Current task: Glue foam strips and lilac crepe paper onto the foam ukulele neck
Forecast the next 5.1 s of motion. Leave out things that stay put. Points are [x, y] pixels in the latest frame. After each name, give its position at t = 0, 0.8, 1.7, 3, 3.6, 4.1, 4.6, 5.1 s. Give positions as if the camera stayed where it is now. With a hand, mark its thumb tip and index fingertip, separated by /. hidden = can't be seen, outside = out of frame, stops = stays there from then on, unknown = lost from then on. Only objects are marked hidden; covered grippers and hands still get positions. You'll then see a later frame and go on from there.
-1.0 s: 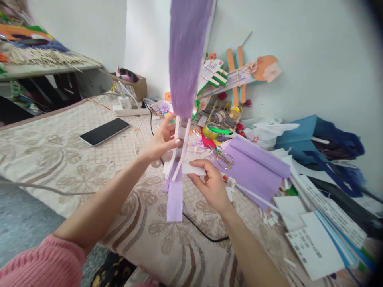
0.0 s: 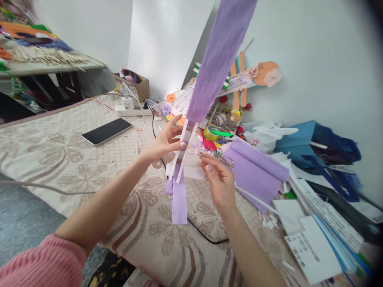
white foam ukulele with lilac crepe paper: [202, 100] [201, 99] [190, 97] [200, 99] [203, 94] [206, 98] stops
left hand: [185, 147]/[186, 116] [185, 147]/[187, 116] [182, 143]/[185, 116] [188, 143]/[185, 119] [189, 141]/[180, 118] stops
right hand: [206, 165]/[202, 161] [216, 160]/[212, 160] [188, 180]/[191, 170] [202, 173]/[202, 156] [195, 175]/[195, 160] [192, 178]/[188, 171] [196, 183]/[190, 176] [196, 178]/[191, 171]

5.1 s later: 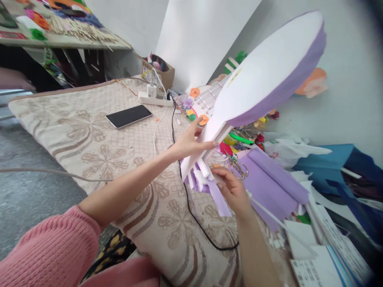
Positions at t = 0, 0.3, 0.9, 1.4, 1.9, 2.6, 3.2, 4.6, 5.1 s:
white foam ukulele with lilac crepe paper: [245, 100] [250, 99] [245, 103] [247, 106] [255, 104] [249, 102] [242, 101] [238, 106] [238, 105]
left hand: [217, 145]/[204, 117] [219, 148]/[206, 117] [217, 144]/[210, 124] [210, 149]/[215, 127] [214, 153]/[211, 122] [214, 149]/[208, 119] [215, 148]/[205, 120] stops
right hand: [216, 183]/[209, 173] [211, 179]/[206, 172] [212, 175]/[207, 169] [212, 175]/[207, 169] [212, 177]/[208, 170] [217, 174]/[210, 167] [216, 173]/[206, 167] [215, 176]/[206, 168] [216, 177]/[206, 168]

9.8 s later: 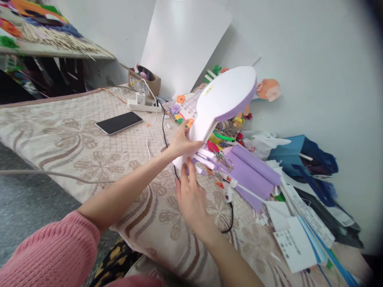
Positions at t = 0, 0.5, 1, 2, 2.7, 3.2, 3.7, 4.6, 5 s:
right hand: [179, 180]/[178, 163] [167, 202]/[161, 184] [201, 186]/[197, 181] [204, 186]/[197, 179] [198, 191]/[192, 184] [206, 195]/[211, 176] [202, 194]/[202, 179] [203, 181]/[200, 175] [212, 176]/[199, 190]

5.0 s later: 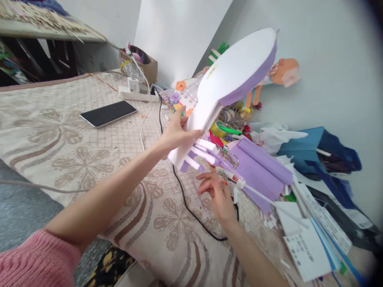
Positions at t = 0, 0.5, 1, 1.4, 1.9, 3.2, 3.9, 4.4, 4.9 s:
white foam ukulele with lilac crepe paper: [221, 88] [223, 91] [234, 89] [240, 93] [234, 94] [225, 91] [234, 98] [226, 90] [226, 89]
left hand: [203, 134]/[188, 106] [205, 135]/[189, 110] [207, 140]/[196, 110] [209, 142]/[201, 113] [203, 142]/[198, 114] [202, 140]/[204, 114] [204, 145]/[206, 117] [203, 140]/[206, 117] [205, 142]/[210, 116]
right hand: [215, 177]/[200, 193] [215, 175]/[224, 167] [211, 170]/[208, 157] [214, 172]/[206, 160] [209, 167]/[202, 158] [207, 176]/[216, 160] [216, 187]/[205, 192] [206, 178]/[214, 158] [225, 174]/[218, 160]

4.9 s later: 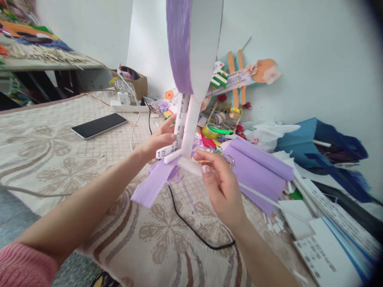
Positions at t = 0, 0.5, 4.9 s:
white foam ukulele with lilac crepe paper: [190, 84] [193, 87] [168, 92]
left hand: [181, 138]/[189, 114] [181, 141]/[191, 117] [169, 140]/[179, 125]
right hand: [202, 167]/[196, 155] [186, 177]/[190, 158] [172, 185]/[159, 177]

